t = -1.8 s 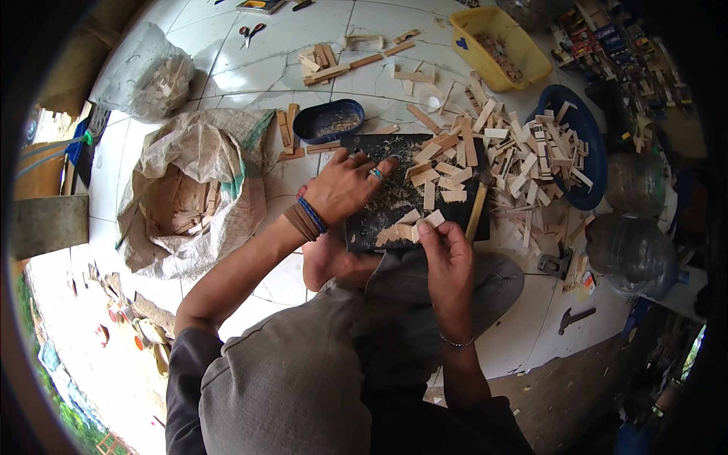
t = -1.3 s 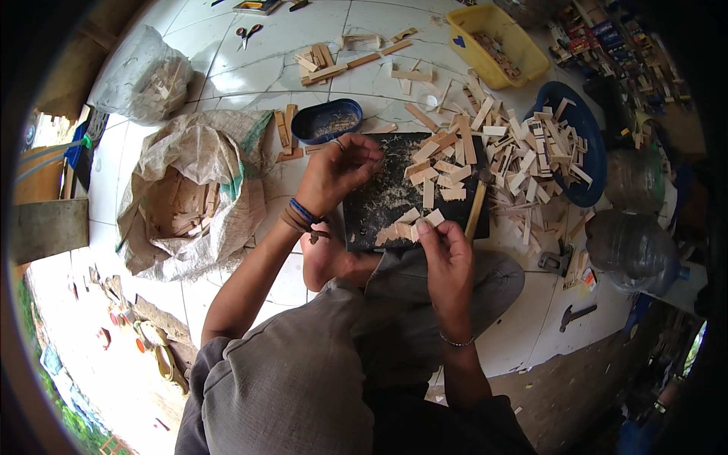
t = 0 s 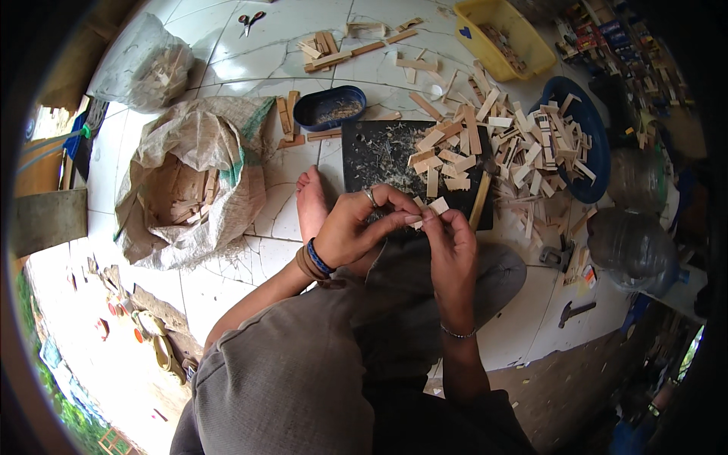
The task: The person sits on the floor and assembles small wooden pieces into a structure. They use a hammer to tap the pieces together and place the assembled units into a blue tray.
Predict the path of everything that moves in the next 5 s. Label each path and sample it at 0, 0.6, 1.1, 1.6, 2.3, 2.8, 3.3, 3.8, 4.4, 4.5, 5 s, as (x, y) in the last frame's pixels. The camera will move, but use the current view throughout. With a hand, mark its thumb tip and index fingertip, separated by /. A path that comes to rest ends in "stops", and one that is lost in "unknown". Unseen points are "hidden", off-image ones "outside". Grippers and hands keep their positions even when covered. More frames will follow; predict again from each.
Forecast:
wooden-handled hammer: (480, 200) (480, 200) (480, 200) (477, 209) (461, 268) (468, 261) (472, 265) (465, 173) (462, 166) stops
left hand: (408, 222)/(409, 211) (402, 220)/(411, 216) (404, 235)/(424, 222) (412, 224)/(407, 198) (408, 219)/(398, 201) (414, 221)/(402, 203) (410, 220)/(402, 198) (416, 226)/(410, 201) (425, 239)/(426, 212) (425, 239)/(426, 213) (424, 245)/(425, 211)
right hand: (428, 211)/(429, 219) (427, 211)/(427, 219) (429, 212)/(427, 217) (454, 231)/(479, 225) (472, 309)/(482, 285) (480, 307)/(487, 276) (477, 304)/(491, 276) (448, 205)/(439, 215) stops

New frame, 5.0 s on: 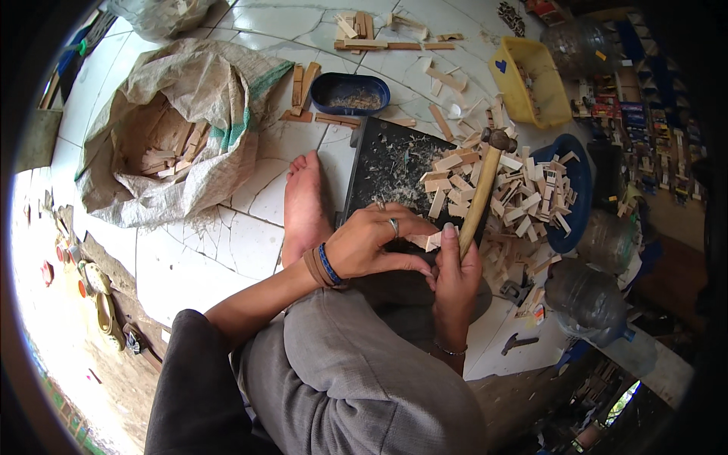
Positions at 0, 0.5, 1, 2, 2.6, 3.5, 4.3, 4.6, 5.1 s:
wooden-handled hammer: (480, 197) (482, 194) (480, 195) (462, 278) (456, 298) (491, 250) (479, 196) (475, 194) (474, 191)
left hand: (421, 265)/(430, 232) (427, 254)/(429, 237) (424, 250)/(420, 230) (422, 249)/(417, 217) (422, 245)/(415, 218) (423, 243)/(416, 216) (419, 254)/(428, 230) stops
right hand: (450, 227)/(439, 237) (449, 226)/(437, 234) (448, 226)/(436, 236) (459, 315)/(478, 287) (454, 329)/(465, 309) (472, 288)/(481, 268) (451, 224)/(443, 234) stops

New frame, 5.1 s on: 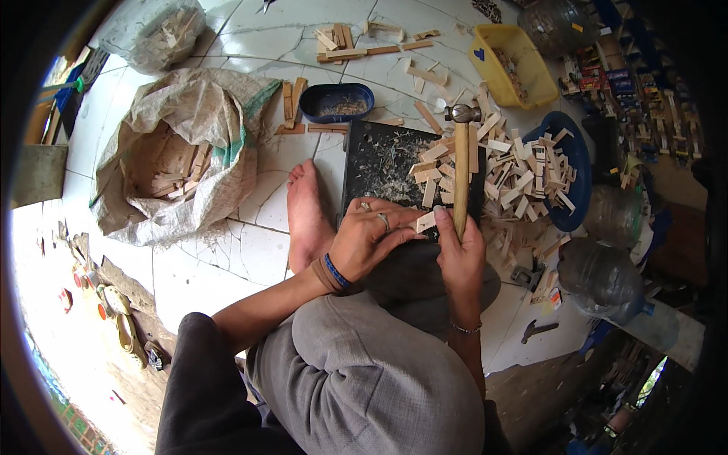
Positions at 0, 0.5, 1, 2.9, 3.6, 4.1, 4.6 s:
wooden-handled hammer: (462, 176) (464, 259) (504, 280) (484, 248) (533, 237) stops
wooden slat assembly with end pieces: (423, 223) (423, 222) (425, 218) (394, 216) (443, 205) (551, 166) (555, 161)
left hand: (413, 238)/(419, 216) (410, 239)/(417, 218) (409, 236)/(414, 216) (390, 183)/(392, 165) (391, 201)/(396, 189) (363, 179)/(364, 165) (361, 178)/(358, 172)
right hand: (441, 210)/(437, 218) (463, 289)/(476, 259) (480, 308)/(494, 285) (445, 278)/(463, 257) (454, 236)/(467, 222) (567, 182)/(573, 178) (561, 177)/(565, 169)

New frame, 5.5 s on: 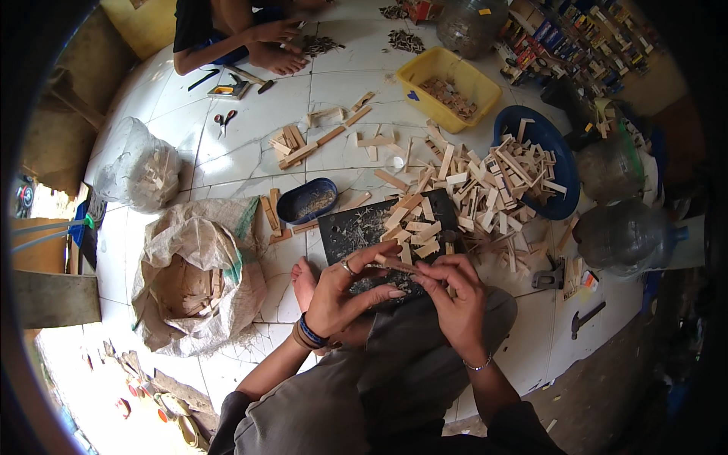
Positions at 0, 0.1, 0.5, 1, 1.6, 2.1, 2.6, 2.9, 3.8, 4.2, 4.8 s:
long brown wooden slat: (398, 265) (387, 283) (375, 297) (356, 298) (360, 288) (370, 284) (373, 283) (372, 284) (331, 274) (351, 293) (340, 283)
short pale wooden slat: hidden hidden hidden (419, 226) (419, 226) (419, 226) (419, 226) (413, 229) (392, 238) (379, 305) (369, 283)
left hand: (391, 289)/(394, 258) (391, 298)/(397, 269) (385, 320)/(391, 290) (349, 291)/(357, 264) (367, 290)/(359, 261) (379, 299)/(370, 274) (384, 298)/(378, 276) (384, 298)/(378, 277) (362, 273)/(357, 263) (374, 300)/(381, 294) (360, 278)/(371, 272)
right hand: (421, 278)/(426, 269) (410, 290)/(415, 282) (395, 305)/(392, 294) (468, 252)/(470, 240) (409, 265)/(418, 253) (443, 240)/(443, 216) (419, 235)/(421, 208) (403, 231)/(406, 203) (393, 243)/(388, 232) (387, 297)/(378, 285) (396, 248)/(414, 227)

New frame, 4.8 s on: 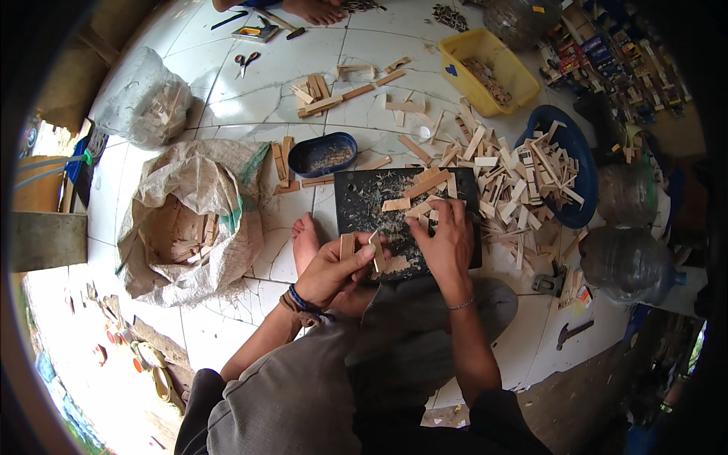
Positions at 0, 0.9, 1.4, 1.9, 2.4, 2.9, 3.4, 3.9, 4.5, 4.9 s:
long brown wooden slat: (347, 247) (350, 247) (352, 251) (356, 255) (355, 248) (382, 236) (394, 258) stops
short pale wooden slat: (378, 253) (379, 262) (382, 270) (385, 273) (395, 251) (404, 249) (406, 247) hidden hidden hidden
short pale wooden slat: (421, 209) (386, 263) (388, 271) (391, 275) (401, 254) (413, 258) (411, 261) (406, 262) stops
left hand: (372, 246)/(383, 240) (374, 251)/(387, 257) (381, 263)/(391, 260) (383, 264)/(391, 259) (382, 253)/(385, 231) (384, 248)/(388, 219) (394, 273)/(399, 248) stops
right hand: (411, 220)/(433, 202) (383, 286)/(388, 236) (385, 291)/(387, 246) (387, 295)/(386, 246) (399, 271)/(410, 255) (410, 272)/(418, 256) (423, 262)/(421, 258) (418, 261)/(420, 257) (415, 259)/(414, 254) (415, 257)/(411, 257)

